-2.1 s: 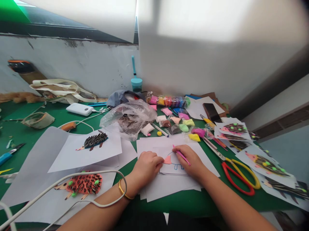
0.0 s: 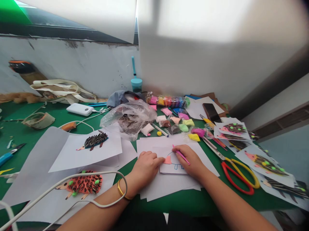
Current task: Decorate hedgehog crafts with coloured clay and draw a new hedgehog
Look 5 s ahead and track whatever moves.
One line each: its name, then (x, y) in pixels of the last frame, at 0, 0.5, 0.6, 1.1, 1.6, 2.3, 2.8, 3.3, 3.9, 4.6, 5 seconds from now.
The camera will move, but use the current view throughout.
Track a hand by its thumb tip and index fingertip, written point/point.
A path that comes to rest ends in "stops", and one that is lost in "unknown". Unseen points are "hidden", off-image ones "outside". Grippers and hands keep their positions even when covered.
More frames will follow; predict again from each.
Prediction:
pink sculpting tool: (182, 156) (184, 156) (183, 154) (191, 162) (176, 150) (189, 175) (186, 179) (187, 183) stops
left hand: (158, 163)/(164, 162) (160, 164)/(163, 163) (160, 166)/(164, 165) (160, 170)/(165, 168) (166, 177)/(169, 177) (165, 177)/(167, 179) unknown
right hand: (178, 154)/(173, 151) (178, 154)/(174, 150) (178, 152)/(173, 150) (186, 158)/(182, 151) (172, 149)/(166, 144) (181, 171)/(178, 173) (181, 172)/(177, 173) (184, 176)/(179, 177) (182, 175)/(178, 177) (183, 175)/(178, 177) (184, 176)/(180, 179)

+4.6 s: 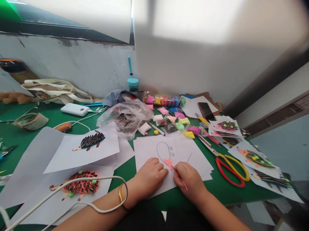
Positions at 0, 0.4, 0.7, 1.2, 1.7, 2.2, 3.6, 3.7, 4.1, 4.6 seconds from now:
right hand: (179, 172)/(175, 174) (180, 173)/(177, 176) (179, 174)/(177, 177) (179, 174)/(176, 177) (179, 174)/(176, 176) (178, 174)/(177, 178) (178, 171)/(177, 174) (179, 172)/(177, 175) (179, 173)/(177, 177) (177, 175)/(177, 180)

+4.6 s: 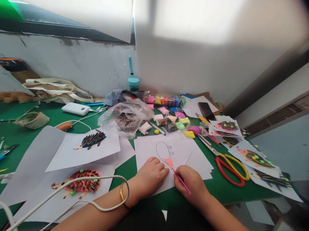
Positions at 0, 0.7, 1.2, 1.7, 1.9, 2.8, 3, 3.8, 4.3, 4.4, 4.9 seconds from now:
pink sculpting tool: (182, 182) (181, 181) (182, 178) (183, 170) (186, 167) (186, 171) (186, 156) (185, 146) (177, 147) (174, 150) (174, 150)
left hand: (165, 174)/(164, 176) (165, 174)/(164, 176) (165, 174)/(164, 176) (164, 173)/(164, 175) (163, 171)/(165, 171) (150, 149)/(153, 147) (149, 145)/(154, 142) (149, 144)/(152, 138) (148, 142)/(152, 138) (148, 142)/(152, 138) (150, 142)/(154, 135)
right hand: (178, 174)/(178, 179) (178, 173)/(178, 180) (178, 171)/(178, 176) (178, 165)/(175, 162) (180, 160)/(172, 153) (179, 162)/(171, 155) (178, 150)/(172, 145) (176, 142)/(171, 138) (181, 144)/(171, 139) (182, 144)/(171, 139) (175, 131)/(171, 127)

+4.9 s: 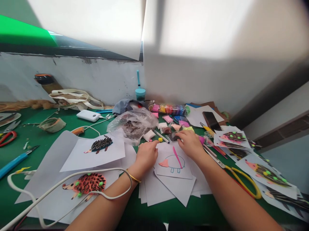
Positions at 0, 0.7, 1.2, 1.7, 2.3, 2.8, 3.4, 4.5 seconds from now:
brown clay packet: (166, 130) (166, 130) (166, 130) (166, 130) (167, 132) (181, 144) (176, 148) (169, 150)
left hand: (154, 149)/(158, 143) (151, 140)/(147, 134) (156, 144)/(154, 140) (156, 145)/(157, 145) (156, 151)/(158, 146) (165, 177)/(170, 154) (166, 155)/(166, 149) (166, 151)/(160, 144)
right hand: (179, 139)/(175, 136) (150, 141)/(151, 141) (158, 140)/(158, 143) (164, 136)/(161, 137) (168, 134)/(168, 132) (178, 147)/(178, 142) (174, 150)/(173, 147) (167, 154)/(166, 150)

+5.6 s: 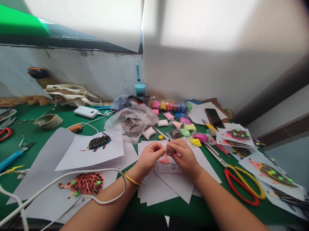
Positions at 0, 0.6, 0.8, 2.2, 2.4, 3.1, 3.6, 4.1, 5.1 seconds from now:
brown clay packet: (170, 149) (170, 149) (169, 148) (183, 141) (183, 141) (184, 142) stops
tiny piece of clay: hidden hidden hidden (159, 142) (157, 144) (163, 147) (165, 149) (167, 153) (166, 157)
left hand: (168, 149)/(163, 153) (161, 148)/(161, 152) (162, 148)/(165, 148) (159, 142)/(159, 143) (159, 143)/(157, 148) (163, 147)/(164, 142) (165, 149)/(165, 141) (168, 153)/(168, 139) (169, 158)/(172, 146)
right hand: (169, 152)/(166, 146) (170, 151)/(167, 148) (170, 151)/(167, 148) (184, 143)/(183, 140) (184, 143)/(182, 140) (178, 146)/(174, 138) (169, 151)/(166, 148) (165, 156)/(163, 154) (166, 160)/(164, 156)

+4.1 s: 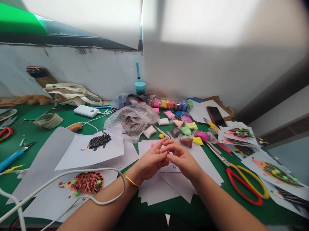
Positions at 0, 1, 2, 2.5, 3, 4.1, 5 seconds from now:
tiny piece of clay: (168, 152) (167, 156) (167, 158) (166, 157) (167, 158) (168, 152) (168, 152)
left hand: (168, 153)/(168, 138) (170, 157)/(173, 145) (174, 162)/(176, 150) (174, 162)/(176, 150) (173, 163)/(176, 150) (170, 151)/(163, 137) (170, 151)/(165, 139)
right hand: (166, 156)/(164, 153) (167, 159)/(164, 155) (167, 161)/(167, 159) (167, 162)/(166, 160) (168, 162)/(167, 160) (168, 153)/(169, 157) (169, 153)/(170, 157)

